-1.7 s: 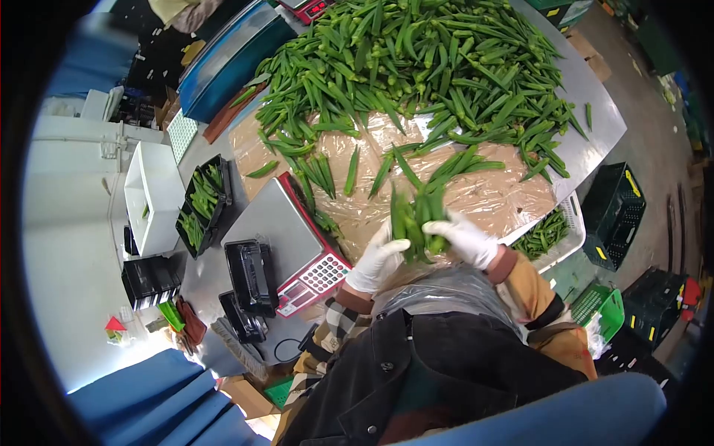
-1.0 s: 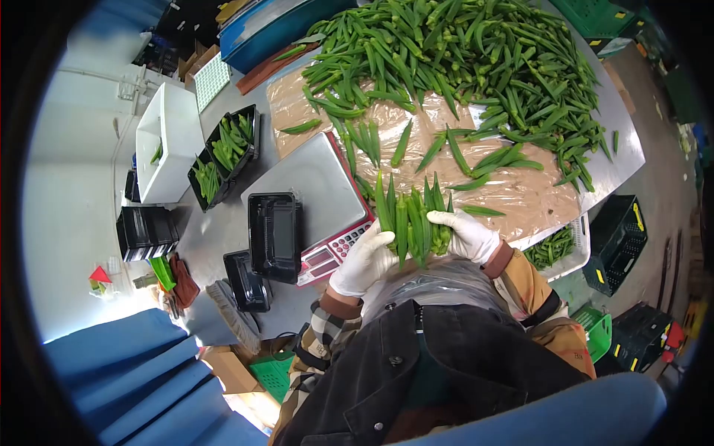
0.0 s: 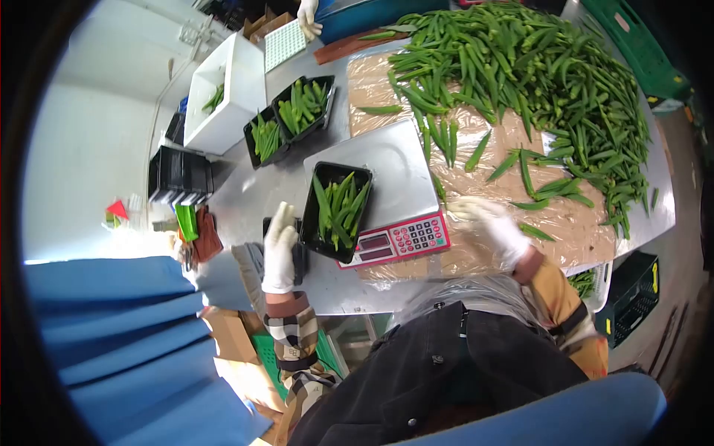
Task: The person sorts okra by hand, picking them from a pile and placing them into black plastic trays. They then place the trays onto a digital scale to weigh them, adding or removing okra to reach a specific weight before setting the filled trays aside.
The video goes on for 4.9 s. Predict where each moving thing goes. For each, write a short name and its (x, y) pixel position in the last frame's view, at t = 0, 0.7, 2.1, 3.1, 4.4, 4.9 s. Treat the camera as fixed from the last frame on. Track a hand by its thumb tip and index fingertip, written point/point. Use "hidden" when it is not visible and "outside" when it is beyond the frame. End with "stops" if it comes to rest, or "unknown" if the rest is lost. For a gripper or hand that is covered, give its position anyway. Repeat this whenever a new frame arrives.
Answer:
black plastic tray: (283, 248) (283, 248) hidden (294, 252) (364, 192) (364, 192)
okra pod: (535, 232) (532, 233) (535, 225) (486, 205) (546, 233) (546, 233)
few small okra pods: hidden hidden hidden hidden (576, 207) (592, 234)
left hand: (290, 229)/(285, 205) (281, 242)/(278, 231) (298, 155)/(286, 147) (302, 265)/(302, 264) (546, 213)/(554, 196) (544, 180)/(549, 171)
right hand: (471, 209)/(461, 203) (540, 245)/(543, 233) (538, 225)/(544, 216) (500, 219)/(506, 219) (577, 220)/(581, 203) (596, 247)/(598, 240)

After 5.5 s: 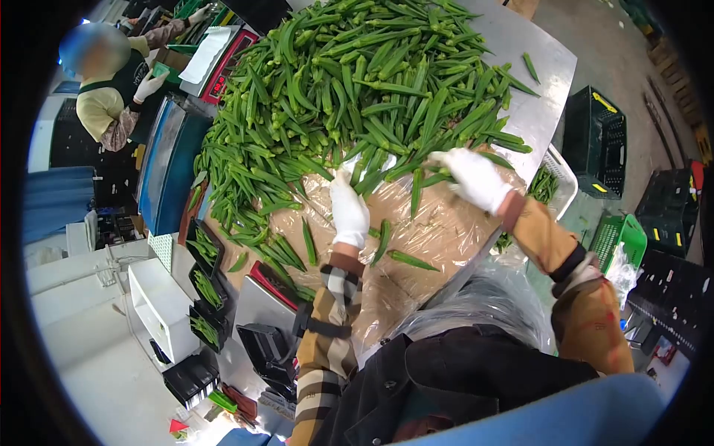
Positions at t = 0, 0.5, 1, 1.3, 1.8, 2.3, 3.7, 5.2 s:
bunch of okra: hidden (396, 203) (390, 236) (392, 233) (382, 221) (356, 234) (208, 248) (208, 248)
left hand: (358, 194)/(353, 171) (380, 187)/(371, 173) (347, 223)/(350, 210) (348, 213)/(347, 198) (337, 214)/(333, 204) (330, 266)/(317, 255) (260, 400)/(256, 391) (269, 377)/(269, 374)
right hand: (452, 183)/(438, 162) (424, 184)/(422, 181) (424, 252)/(424, 237) (425, 263)/(422, 253) (391, 229)/(392, 229) (369, 257)/(370, 246) (363, 311)/(360, 313) (363, 331)/(361, 329)

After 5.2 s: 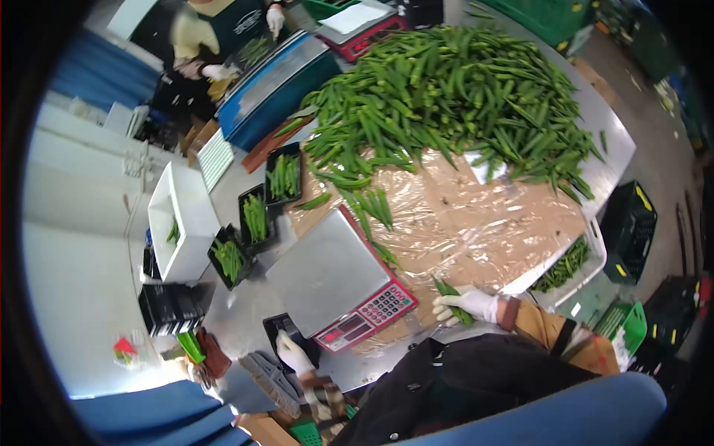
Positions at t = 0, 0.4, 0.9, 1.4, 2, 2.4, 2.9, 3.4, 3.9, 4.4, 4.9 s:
black plastic tray: (290, 340) (288, 341) (301, 305) (305, 292) stops
bunch of okra: hidden hidden hidden hidden hidden hidden hidden hidden hidden (420, 254) (393, 259)
okra pod: (452, 301) (454, 294) (492, 261) (510, 228) (591, 101) hidden hidden hidden hidden hidden hidden
few small okra pods: hidden hidden hidden hidden hidden hidden hidden hidden hidden (459, 200) (467, 172)
left hand: (284, 333)/(284, 331) (295, 348)/(299, 348) (327, 312)/(323, 305) (391, 200)/(379, 198) (525, 94)/(518, 73) (499, 114)/(500, 77) (448, 231)/(456, 203) (435, 271)/(435, 260) (433, 239)/(438, 229) (437, 252)/(429, 245) (418, 253)/(415, 248)
right hand: (442, 299)/(435, 300) (440, 292)/(435, 293) (480, 260)/(473, 258) (504, 231)/(499, 230) (584, 102)/(580, 88) (526, 117)/(521, 102) (485, 210)/(471, 207) (567, 261)/(552, 244) (562, 289)/(560, 278) (460, 206)/(465, 200) (455, 178)/(455, 175)

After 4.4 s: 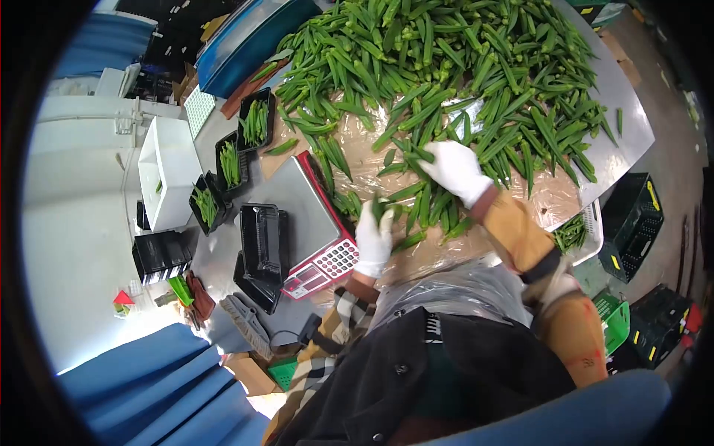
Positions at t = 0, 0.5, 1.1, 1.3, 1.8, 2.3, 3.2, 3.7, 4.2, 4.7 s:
black plastic tray: (263, 242) (263, 242) (263, 242) (263, 242) (263, 242) (263, 242) (263, 242) (263, 242) (263, 242) (241, 210)
bunch of okra: (379, 210) (349, 212) (393, 193) (381, 183) (369, 196) (376, 199) (321, 220) (259, 243) (259, 243) (239, 210)
few small okra pods: (422, 156) (435, 125) (558, 202) (575, 235) hidden hidden hidden hidden hidden hidden
left hand: (390, 213)/(382, 204) (368, 212)/(366, 205) (401, 198)/(399, 183) (387, 190)/(379, 180) (380, 203)/(373, 187) (392, 209)/(383, 199) (306, 237)/(306, 218) (223, 259)/(229, 248) (239, 291)/(241, 283) (246, 243)/(250, 238)
right hand: (421, 164)/(430, 157) (419, 131)/(422, 127) (552, 201)/(549, 199) (566, 238)/(567, 227) (485, 225)/(489, 212) (482, 222)/(489, 203) (322, 239)/(321, 227) (307, 243)/(302, 239) (456, 241)/(452, 239) (412, 252)/(411, 238)

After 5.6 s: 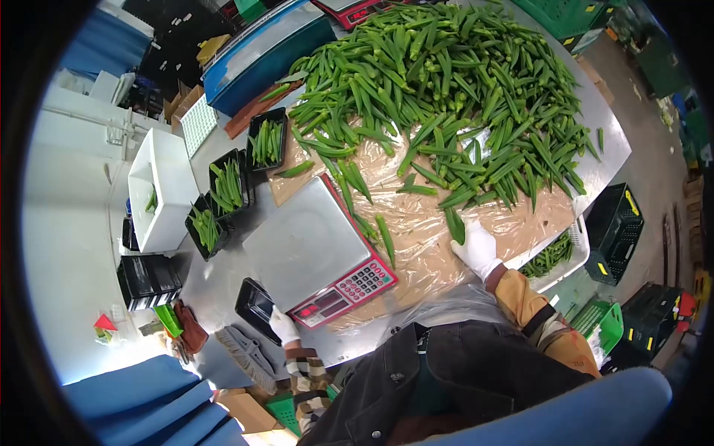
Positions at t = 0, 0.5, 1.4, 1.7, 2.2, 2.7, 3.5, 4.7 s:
black plastic tray: (260, 310) (257, 306) (281, 273) (291, 268) stops
bunch of okra: (455, 225) (457, 237) (491, 106) (538, 112) (571, 168) (532, 180) (495, 170) (304, 259)
left hand: (270, 304)/(278, 302) (277, 305)/(284, 311) (310, 305)/(301, 290) (351, 253)/(344, 234) (474, 196)/(474, 156) (478, 186)/(471, 167) (500, 174)/(492, 153) (307, 276)/(303, 249)
right hand: (454, 243)/(466, 222) (465, 256)/(469, 237) (488, 109)/(498, 108) (537, 122)/(537, 122) (573, 172)/(580, 161) (542, 190)/(549, 178) (511, 190)/(524, 172) (321, 268)/(313, 264)

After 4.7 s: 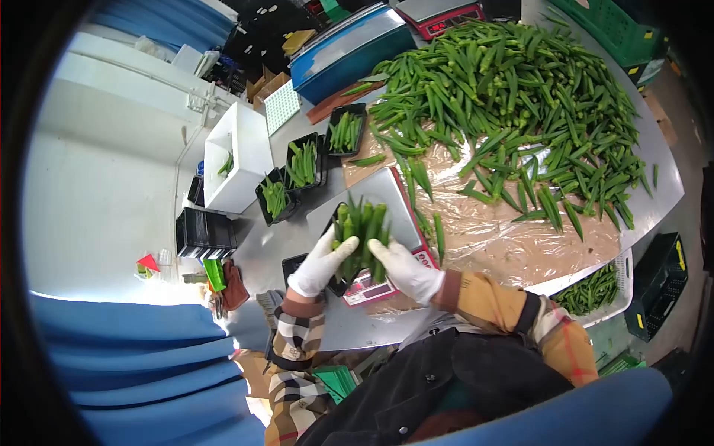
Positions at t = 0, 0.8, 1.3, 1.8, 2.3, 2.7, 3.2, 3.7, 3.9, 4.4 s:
black plastic tray: (341, 252) (341, 252) (341, 252) (341, 252) (344, 248) (339, 173) (342, 127) stops
black plastic tray: (296, 271) (296, 271) (296, 271) (296, 271) (296, 271) (296, 271) (296, 271) (306, 284) (306, 279) (305, 277)
bunch of okra: (360, 234) (342, 249) (342, 249) (342, 249) (343, 249) (339, 173) (341, 127) stops
okra pod: hidden (503, 278) (486, 268) (487, 268) (487, 269) (490, 260) (496, 260) (366, 335) (400, 336) hidden
left hand: (360, 240)/(362, 219) (289, 292)/(292, 284) (293, 265)/(298, 255) (274, 281)/(286, 273) (313, 275)/(317, 271) (322, 202)/(325, 198) (298, 196)/(295, 191) (319, 286)/(316, 287) (317, 284)/(313, 287) (312, 282)/(308, 290)
right hand: (374, 240)/(367, 238) (502, 261)/(490, 260) (479, 253)/(468, 254) (480, 254)/(470, 255) (480, 255)/(470, 256) (483, 246)/(474, 247) (489, 246)/(482, 246) (383, 319)/(367, 293) (423, 327)/(408, 294) (508, 311)/(502, 274)

